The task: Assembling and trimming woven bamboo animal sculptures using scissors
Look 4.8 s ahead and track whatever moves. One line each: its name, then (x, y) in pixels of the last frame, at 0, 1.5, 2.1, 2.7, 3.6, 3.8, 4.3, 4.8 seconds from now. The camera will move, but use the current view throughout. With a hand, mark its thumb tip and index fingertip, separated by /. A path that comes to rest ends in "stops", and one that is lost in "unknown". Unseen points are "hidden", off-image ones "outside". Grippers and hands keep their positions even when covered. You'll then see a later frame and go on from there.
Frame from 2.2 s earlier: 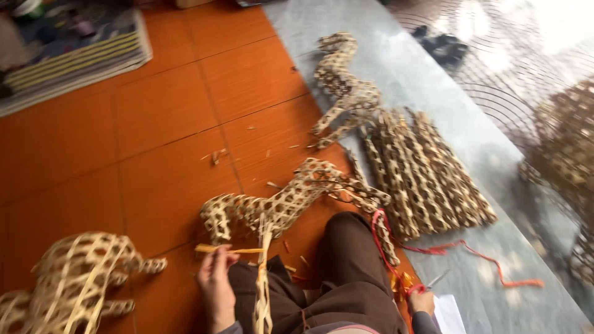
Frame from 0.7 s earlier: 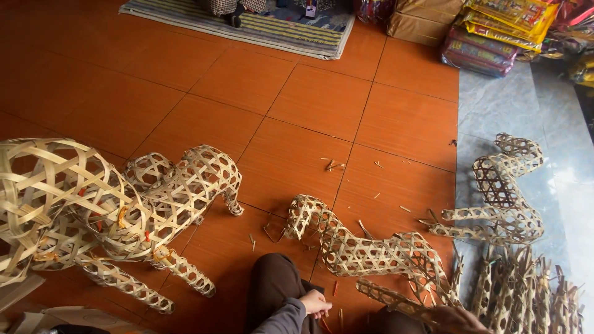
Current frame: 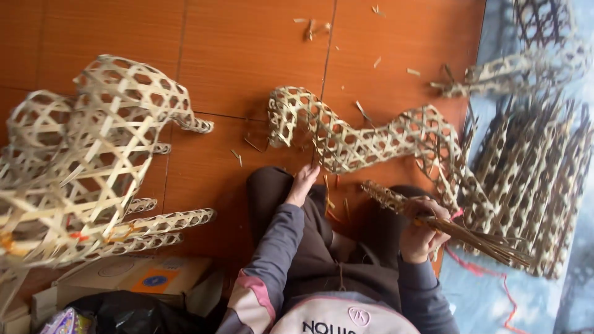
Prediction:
small woven bamboo horse body: (367, 147) (320, 133) (333, 124) (344, 148) (265, 76) (272, 82) (372, 131) (360, 117)
woven bamboo leg tube: (436, 223) (386, 228) (400, 217) (402, 271) (368, 205) (355, 197) hidden hidden
left hand: (322, 163)/(316, 160) (331, 199)/(325, 183) (336, 190)/(331, 178) (359, 206)/(346, 179) (300, 166)/(263, 135) (310, 168)/(268, 131) (294, 157)/(272, 130) (299, 156)/(271, 120)
right hand: (423, 215)/(411, 209) (359, 206)/(371, 184) (386, 207)/(395, 206) (368, 263)/(376, 262) (363, 204)/(358, 184) (354, 198)/(342, 174) (345, 194)/(334, 181) (340, 191)/(334, 168)

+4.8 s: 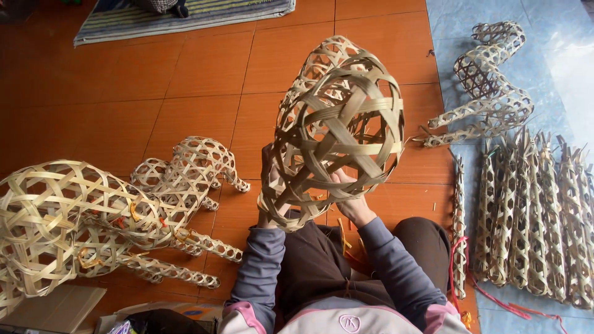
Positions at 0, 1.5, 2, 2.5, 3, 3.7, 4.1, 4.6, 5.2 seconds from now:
small woven bamboo horse body: (329, 130) (328, 133) (307, 110) (304, 113) (303, 113) (301, 116) (303, 120) (311, 122) (299, 132)
woven bamboo leg tube: hidden (353, 205) (348, 207) (347, 210) (346, 210) (345, 181) (350, 179) (352, 199) (335, 191)
left hand: (298, 162)/(278, 141) (319, 168)/(303, 149) (316, 165)/(297, 152) (317, 169)/(298, 160) (315, 168)/(296, 160) (316, 171)/(294, 160) (315, 169)/(294, 159) (319, 179)/(306, 170) (316, 185)/(306, 174)
right hand: (327, 181)/(321, 166) (320, 177)/(326, 145) (333, 161)/(336, 156) (337, 164)/(331, 154) (337, 164)/(332, 159) (337, 169)/(333, 169) (337, 168)/(339, 170) (344, 168)/(343, 169) (325, 183)/(335, 165)

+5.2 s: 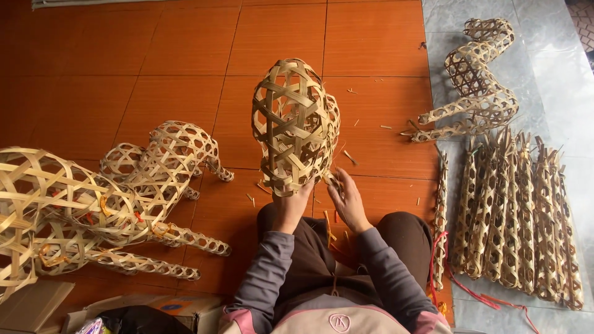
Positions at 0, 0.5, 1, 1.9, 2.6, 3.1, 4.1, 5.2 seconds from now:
small woven bamboo horse body: (299, 128) (297, 127) (312, 127) (312, 118) (334, 141) (324, 163) (336, 163) (336, 163)
woven bamboo leg tube: (336, 193) (325, 204) (338, 193) (339, 191) (343, 210) (324, 206) (342, 215) (342, 215)
left hand: (315, 185)/(305, 173) (318, 179)/(293, 160) (328, 171)/(307, 153) (325, 170)/(312, 155) (298, 161)/(302, 163) (308, 177)/(301, 184) (285, 204)/(274, 196) (294, 234)/(288, 219)
right hand: (327, 184)/(337, 166) (317, 172)/(321, 159) (326, 167)/(334, 152) (322, 168)/(339, 154) (318, 199)/(328, 191) (307, 203)/(318, 196) (419, 286)/(416, 291) unknown

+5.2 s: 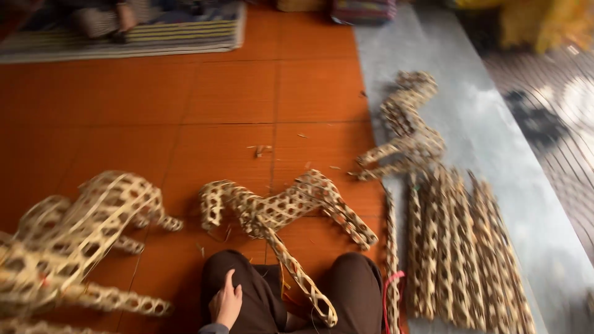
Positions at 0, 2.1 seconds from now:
left hand: (239, 286)/(234, 270) (268, 290)/(281, 290)

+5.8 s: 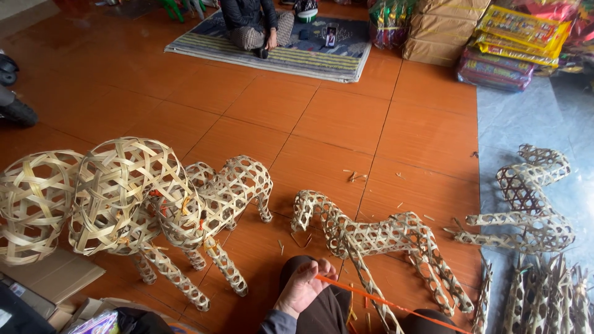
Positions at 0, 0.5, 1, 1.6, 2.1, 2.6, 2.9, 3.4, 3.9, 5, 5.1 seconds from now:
woven bamboo leg tube: (373, 289) (373, 289) (373, 289) (373, 289) (361, 257) (364, 248) (364, 255) (365, 256) (365, 255) (378, 239) (378, 239)
orange plastic tying string: (385, 302) (400, 325) outside outside hidden hidden hidden hidden (347, 265) (361, 256) (357, 261)
left hand: (316, 269)/(322, 271) (323, 273)/(315, 289) (315, 289)/(315, 287) (332, 274)/(331, 261) (341, 269)/(346, 256) (346, 255)/(346, 266) (349, 263)/(351, 264) (346, 266)/(348, 268) (343, 269)/(341, 271) (364, 260)/(365, 260) (364, 261)/(365, 261)

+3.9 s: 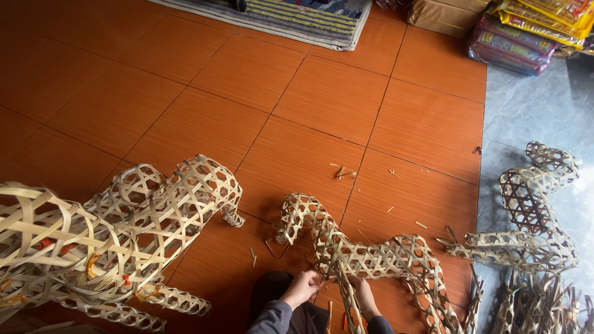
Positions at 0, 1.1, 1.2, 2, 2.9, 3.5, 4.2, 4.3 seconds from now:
woven bamboo leg tube: (348, 299) (367, 311) stops
orange plastic tying string: (327, 281) (343, 277) (338, 283) (340, 293) (335, 282) (322, 282) (347, 277) (352, 280)
left hand: (323, 286)/(320, 288) (346, 280)/(348, 281) (346, 281)/(347, 281) (337, 277)/(340, 275) (337, 275)/(337, 279) (339, 265)/(339, 273) (339, 267)/(335, 271) (342, 272)/(340, 271)
right hand: (343, 283)/(336, 282) (349, 274)/(339, 268) (347, 278)/(337, 272) (343, 278)/(342, 272) (345, 275)/(344, 272) (346, 268)/(340, 273) (341, 274)/(338, 276) (339, 272)/(339, 276)

